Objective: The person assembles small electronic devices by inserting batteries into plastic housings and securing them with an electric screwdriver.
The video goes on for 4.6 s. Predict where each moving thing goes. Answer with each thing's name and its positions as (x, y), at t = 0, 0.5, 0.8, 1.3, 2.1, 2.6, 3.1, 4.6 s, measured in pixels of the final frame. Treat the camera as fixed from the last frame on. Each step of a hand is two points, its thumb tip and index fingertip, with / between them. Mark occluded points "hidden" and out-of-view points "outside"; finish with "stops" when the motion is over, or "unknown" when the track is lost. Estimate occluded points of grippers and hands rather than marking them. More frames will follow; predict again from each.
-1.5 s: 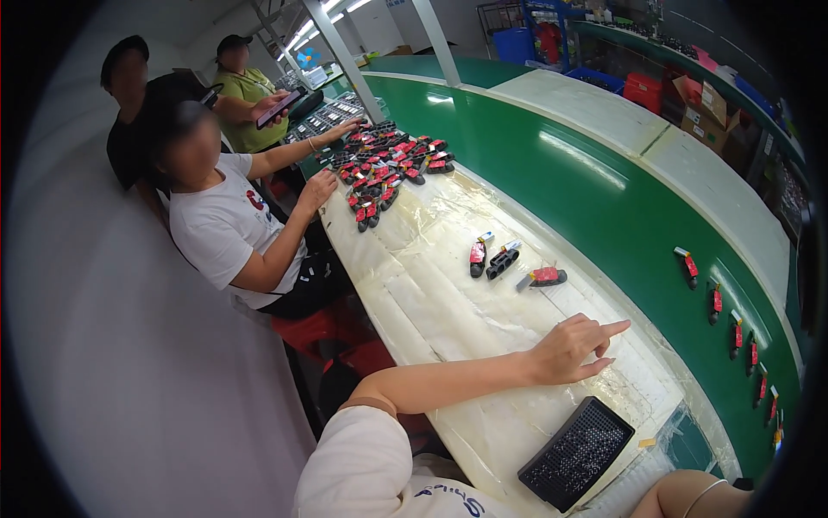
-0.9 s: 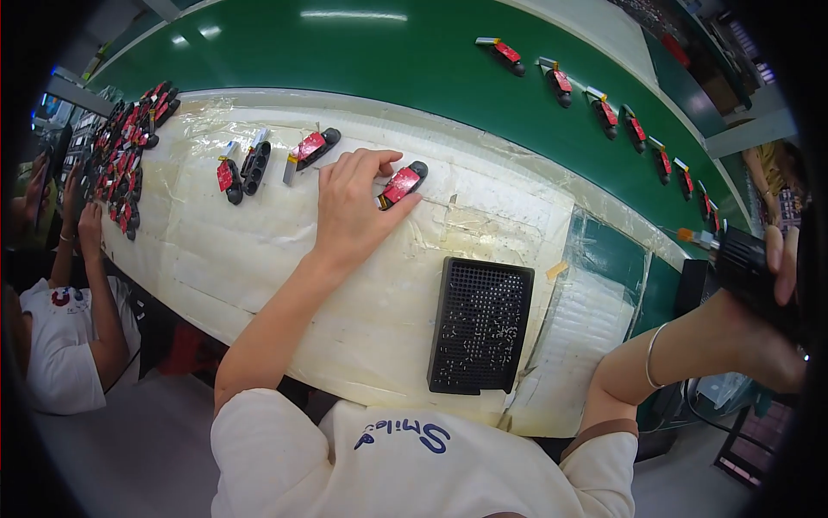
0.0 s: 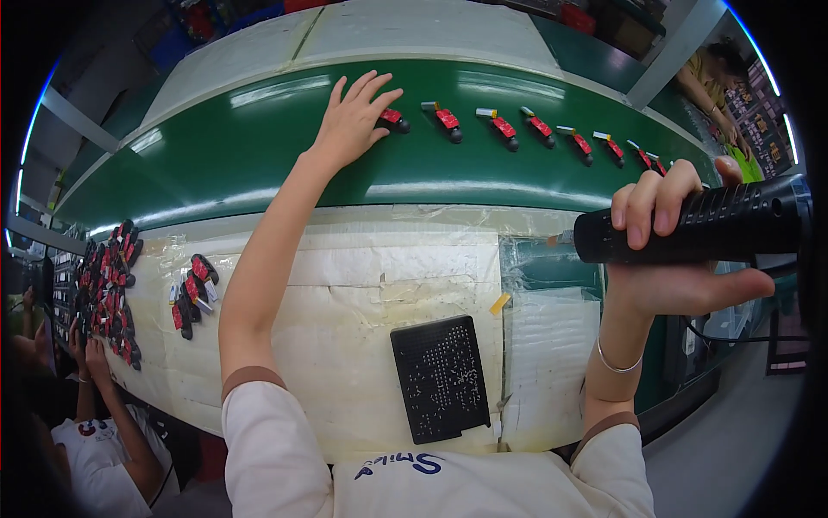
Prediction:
black electric screwdriver: (696, 227) (671, 222) (595, 226) (559, 195) (563, 341) (557, 329) hidden (530, 290)
black housing with red circuit board: (392, 119) (454, 203) (437, 300) (432, 300) (428, 303) (433, 304) stops
black housing with red circuit board: (448, 123) (467, 182) (443, 267) (446, 265) (450, 252) stops
left hand: (384, 128)/(398, 95) (450, 214)/(455, 194) (442, 299)/(450, 278) (446, 301)/(452, 280) (442, 302)/(449, 271) (435, 303)/(444, 281) (431, 301)/(432, 289) (436, 299)/(431, 292)
right hand: (767, 318)/(721, 138) (752, 313)/(690, 131) (612, 310)/(522, 163) (567, 265)/(496, 162) (628, 448)/(554, 293) (614, 443)/(531, 305) unknown

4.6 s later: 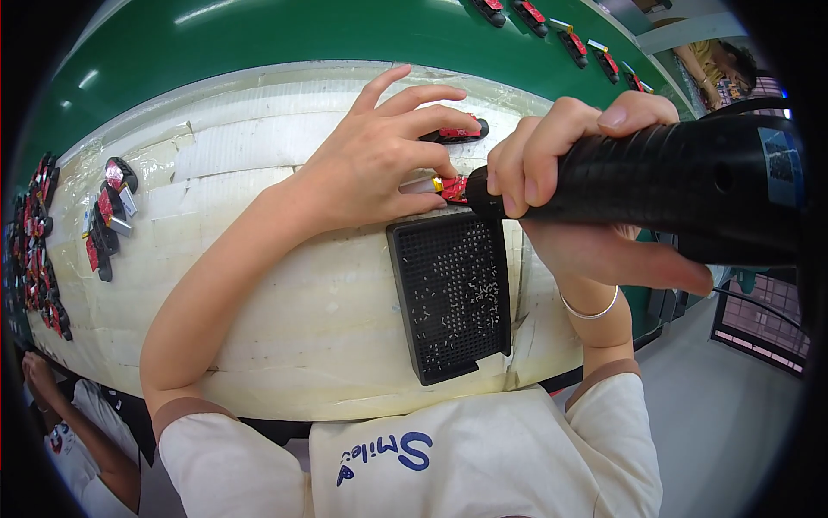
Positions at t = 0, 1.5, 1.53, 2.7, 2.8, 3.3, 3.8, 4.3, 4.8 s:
black electric screwdriver: (640, 181) (668, 198) (670, 190) (650, 253) (649, 251) (643, 225) (650, 257) (648, 261) (659, 219)
black housing with red circuit board: (457, 189) (465, 197) (466, 195) (305, 187) stops
black housing with red circuit board: (458, 129) (458, 129) (458, 129) (474, 191) (475, 195) (473, 196) (454, 194) stops
left hand: (437, 190)/(432, 181) (441, 206)/(447, 183) (440, 207)/(448, 183) (443, 195)/(460, 169) (447, 202)/(460, 180) (448, 205)/(458, 191) (432, 202)/(451, 165) (442, 205)/(452, 182) (437, 203)/(450, 176)
right hand: (694, 317)/(623, 117) (710, 344)/(675, 139) (706, 333)/(662, 135) (682, 383)/(643, 203) (688, 388)/(654, 207) (698, 372)/(635, 147) (699, 397)/(681, 201) (703, 399)/(678, 197) (714, 363)/(693, 168)

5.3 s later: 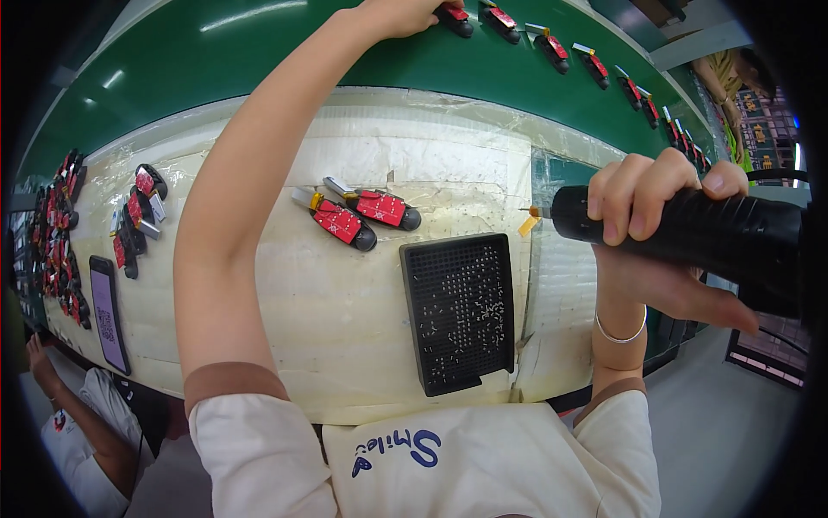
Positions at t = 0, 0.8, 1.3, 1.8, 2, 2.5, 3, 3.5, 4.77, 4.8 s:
black electric screwdriver: (683, 231) (660, 172) (648, 184) (638, 258) (638, 259) (636, 231) (664, 235) (620, 153) (652, 198) (651, 199)
black housing with red circuit board: (453, 17) (481, 196) (479, 199) (478, 203) (477, 203) (476, 206) (467, 198) hidden (351, 175) (351, 175)
black housing with red circuit board: (502, 22) (502, 22) (502, 22) (502, 22) (502, 22) (502, 22) (502, 22) (502, 22) (502, 22) (469, 3)
left hand: (430, 23)/(450, 9) (462, 208)/(470, 188) (460, 211)/(475, 187) (450, 218)/(491, 191) (452, 217)/(492, 192) (459, 222)/(477, 204) (452, 208)/(482, 187) (485, 213)/(478, 175) (437, 21)/(460, 2) (441, 22)/(462, 4)
right hand: (736, 371)/(724, 186) (701, 304)/(631, 125) (707, 315)/(634, 130) (683, 385)/(637, 214) (683, 391)/(640, 217) (680, 378)/(636, 173) (697, 375)/(671, 173) (675, 213)/(598, 105) (615, 296)/(574, 144) (609, 300)/(573, 146)

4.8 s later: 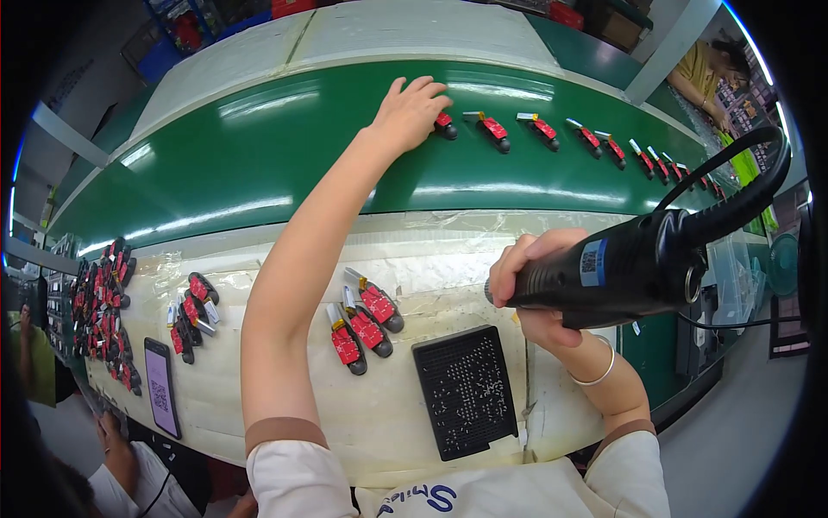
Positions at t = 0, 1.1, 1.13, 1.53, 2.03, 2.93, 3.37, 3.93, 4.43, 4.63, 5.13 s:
black electric screwdriver: (604, 275) (601, 334) (601, 333) (595, 336) (587, 319) (572, 342) (572, 352) (598, 292) (589, 341) (583, 337) (589, 333)
black housing with red circuit board: (444, 123) (488, 293) (489, 292) (490, 297) (489, 297) (482, 302) (483, 308) (482, 308) (416, 315) (416, 315) hidden
black housing with red circuit board: (494, 131) (494, 131) (494, 131) (494, 131) (494, 131) (494, 131) (494, 131) (494, 131) (494, 131) (507, 249) (499, 296)
left hand: (433, 128)/(448, 107) (461, 297)/(470, 277) (459, 299)/(472, 279) (464, 310)/(490, 286) (470, 309)/(481, 293) (462, 312)/(484, 281) (467, 316)/(477, 292) (466, 316)/(478, 295) (436, 285)/(459, 255) (469, 277)/(489, 245) (470, 313)/(474, 294)
right hand: (570, 367)/(536, 244) (650, 430)/(584, 303) (648, 431)/(582, 304) (636, 436)/(578, 305) (660, 426)/(591, 250) (636, 443)/(563, 310) (624, 456)/(562, 324) (668, 380)/(578, 254) (656, 443)/(591, 308) (646, 434)/(575, 306) (657, 461)/(608, 283)

